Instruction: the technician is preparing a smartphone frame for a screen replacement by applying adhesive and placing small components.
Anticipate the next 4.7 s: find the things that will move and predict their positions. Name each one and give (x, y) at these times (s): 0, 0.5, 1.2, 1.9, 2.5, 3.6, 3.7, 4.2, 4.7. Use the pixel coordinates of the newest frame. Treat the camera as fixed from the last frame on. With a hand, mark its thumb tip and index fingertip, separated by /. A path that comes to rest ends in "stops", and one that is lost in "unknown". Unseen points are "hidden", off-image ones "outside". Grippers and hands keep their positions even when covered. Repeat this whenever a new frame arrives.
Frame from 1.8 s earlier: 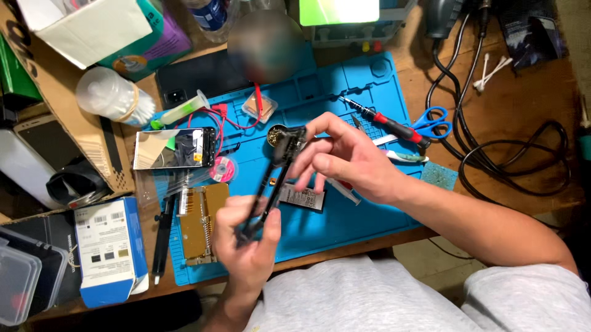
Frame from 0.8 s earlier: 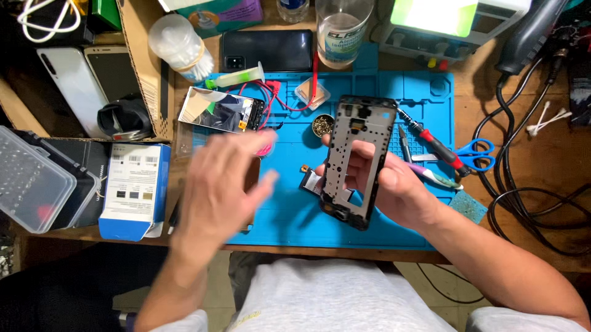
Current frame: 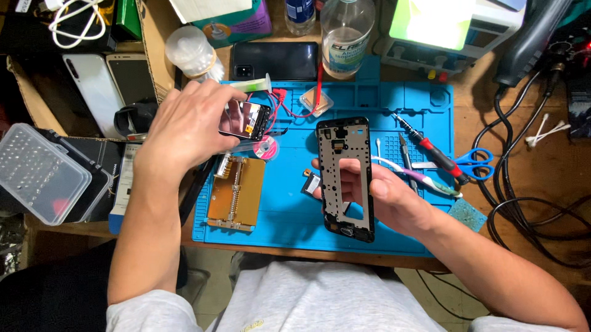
phone midframe with silver perforated plate: (345, 179) (344, 179) (333, 174) (336, 170) (339, 175) (343, 168) (347, 156) (348, 160) (360, 145)
phone screen panel with mirror-like back: (231, 118) (232, 119) (239, 119) (196, 110) stops
black phone rear housing: (262, 122) (260, 118) (263, 114) (270, 93) (278, 119) stops
left hand: (233, 144)/(241, 98) (243, 143)/(240, 107) (269, 143)/(249, 98) (284, 120)/(267, 65) (287, 142)/(283, 100) (281, 145)/(281, 92) stops
right hand: (373, 186)/(318, 162) (376, 187)/(318, 173) (353, 176)/(323, 168) (359, 164)/(313, 165) (357, 191)/(316, 159) (354, 178)/(322, 151) (368, 158)/(331, 164) (376, 149)/(313, 164) (390, 138)/(333, 142)

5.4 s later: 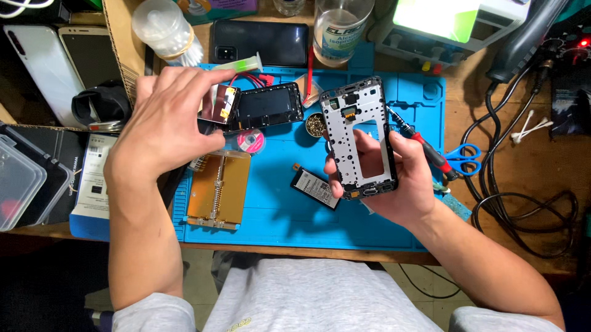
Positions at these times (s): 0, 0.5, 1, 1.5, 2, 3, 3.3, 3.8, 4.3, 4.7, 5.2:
phone midframe with silver perforated plate: (359, 138) (357, 139) (357, 140) (365, 146) (346, 162) (379, 157) (378, 152) (390, 137) (376, 132) (361, 144) (345, 152)
phone screen panel with mirror-like back: (211, 103) (211, 104) (209, 105) (243, 151) (278, 172) (310, 179) (312, 186) (327, 198) (287, 177) stops
left hand: (214, 135)/(234, 72) (217, 135)/(228, 79) (230, 129)/(230, 76) (217, 170)/(253, 92) (233, 141)/(297, 126) (340, 207)/(300, 136) (343, 218)/(307, 127) (312, 199)/(304, 200) (293, 188)/(310, 148) (267, 179)/(289, 150) (279, 210)/(273, 153)
right hand: (393, 133)/(334, 134) (393, 136)/(331, 136) (392, 135)/(329, 136) (365, 182)/(328, 136) (337, 203)/(319, 160) (332, 215)/(335, 136) (341, 208)/(334, 134) (371, 197)/(342, 132) (344, 166)/(349, 145) (340, 178)/(326, 140) (382, 148)/(314, 153)

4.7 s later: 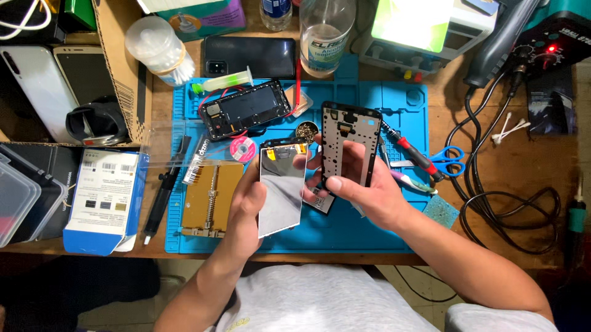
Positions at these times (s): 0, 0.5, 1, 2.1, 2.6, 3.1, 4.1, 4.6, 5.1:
phone midframe with silver perforated plate: (349, 148) (335, 156) (345, 176) (332, 182) (318, 197) (327, 175) (319, 162) (296, 190) (288, 212)
phone screen panel with mirror-like back: (281, 188) (279, 185) (291, 193) (290, 196) (294, 197) (269, 200) (251, 186) (260, 190) (253, 170)
left hand: (260, 185)/(281, 157) (273, 213)/(266, 160) (303, 229)/(277, 151) (315, 229)/(272, 177) (315, 224)/(274, 185) (267, 228)/(260, 159) (235, 166)/(270, 151) (256, 164)/(300, 163) (244, 160)/(284, 154)
right hand: (331, 181)/(317, 146) (370, 151)/(305, 158) (390, 191)/(318, 167) (375, 199)/(311, 161) (339, 241)/(311, 171) (355, 185)/(314, 156) (333, 160)/(317, 142) (311, 195)/(313, 164) (307, 213)/(303, 155)

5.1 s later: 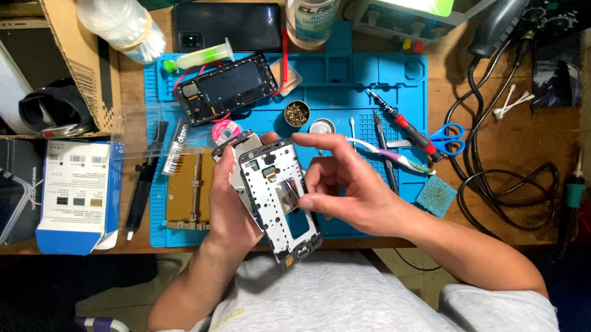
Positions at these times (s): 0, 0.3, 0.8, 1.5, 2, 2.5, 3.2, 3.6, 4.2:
phone midframe with silver perforated plate: (280, 203) (271, 203) (257, 202) (256, 221) (260, 214) (258, 209) stops
phone screen panel with mirror-like back: (240, 157) (249, 153) (226, 157) (238, 161) (246, 159) (240, 155) stops
clear syringe with green needle hub: hidden hidden (340, 177) (342, 182) (364, 221) (339, 235) (331, 243) (349, 238) (359, 234)
left hand: (229, 147)/(273, 138) (214, 150)/(277, 142) (181, 160)/(255, 142) (194, 159)/(269, 144) (208, 155)/(270, 139) (210, 154)/(265, 139) (210, 153)/(264, 138) (209, 154)/(265, 140) (211, 152)/(270, 141)
right hand: (301, 204)/(295, 140) (293, 204)/(292, 148) (344, 150)/(348, 117) (334, 179)/(341, 172) (357, 226)/(370, 207) (346, 234)/(355, 223) (335, 242)/(344, 235) (356, 235)/(367, 227) (367, 230)/(377, 224)

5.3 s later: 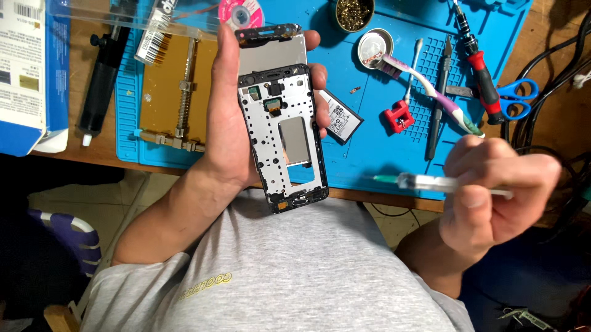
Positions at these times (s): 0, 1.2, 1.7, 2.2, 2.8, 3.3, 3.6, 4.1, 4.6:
phone midframe with silver perforated plate: (283, 138) (294, 156) (293, 153) (292, 146) (289, 143) (289, 140) (288, 139) (286, 139) (284, 136)
phone screen panel with mirror-like back: (272, 52) (296, 72) (295, 70) (286, 62) (282, 58) (282, 55) (279, 53) (278, 55) (273, 50)
clear syringe with green needle hub: (438, 184) (378, 132) (422, 132) (420, 146) (410, 170) (414, 177) (413, 186) (357, 193) (367, 209)
left hand: (221, 37)/(320, 39) (224, 52)/(342, 56) (224, 50)/(340, 53) (223, 46)/(333, 49) (223, 43)/(328, 44) (224, 41)/(328, 44) (220, 41)/(324, 41) (219, 41)/(322, 42) (214, 41)/(317, 38)
right hand: (471, 187)/(462, 187) (399, 145)/(423, 136) (445, 140)/(473, 139) (444, 156)/(475, 156) (426, 173)/(431, 190) (433, 181)/(429, 197) (431, 188)/(429, 202) (368, 202)/(379, 207) (377, 212)/(389, 221)

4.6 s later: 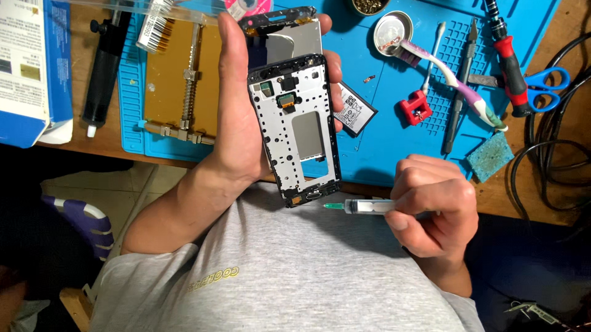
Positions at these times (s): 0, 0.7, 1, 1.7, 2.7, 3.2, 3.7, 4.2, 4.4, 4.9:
phone midframe with silver perforated plate: (295, 131) (298, 129) (302, 126) (314, 103) (343, 68) (331, 102) (329, 124) (329, 157) (328, 155) (317, 142)
phone screen panel with mirror-like back: (284, 39) (283, 37) (277, 31) (257, 28) (334, 76) (317, 109) (326, 126) (336, 154) (338, 153) (334, 137)
clear syringe with green needle hub: (379, 207) (444, 147) (428, 126) hidden (434, 149) stops
left hand: (221, 29)/(332, 25) (221, 23)/(332, 21) (213, 21)/(321, 17) (190, 52)/outside (228, 87)/(300, 130) (249, 217)/(253, 179) (309, 162)/(333, 155) (297, 182)/(369, 121) (298, 183)/(363, 122) (301, 175)/(349, 107)
right hand: (390, 213)/(402, 220) (450, 155)/(467, 159) (420, 135)/(442, 129) (310, 169)/(374, 109) (340, 138)/(415, 68) (339, 146)/(372, 99) (337, 155)/(363, 118) (329, 186)/(369, 149) (329, 187)/(367, 148) (392, 155)/(422, 135)

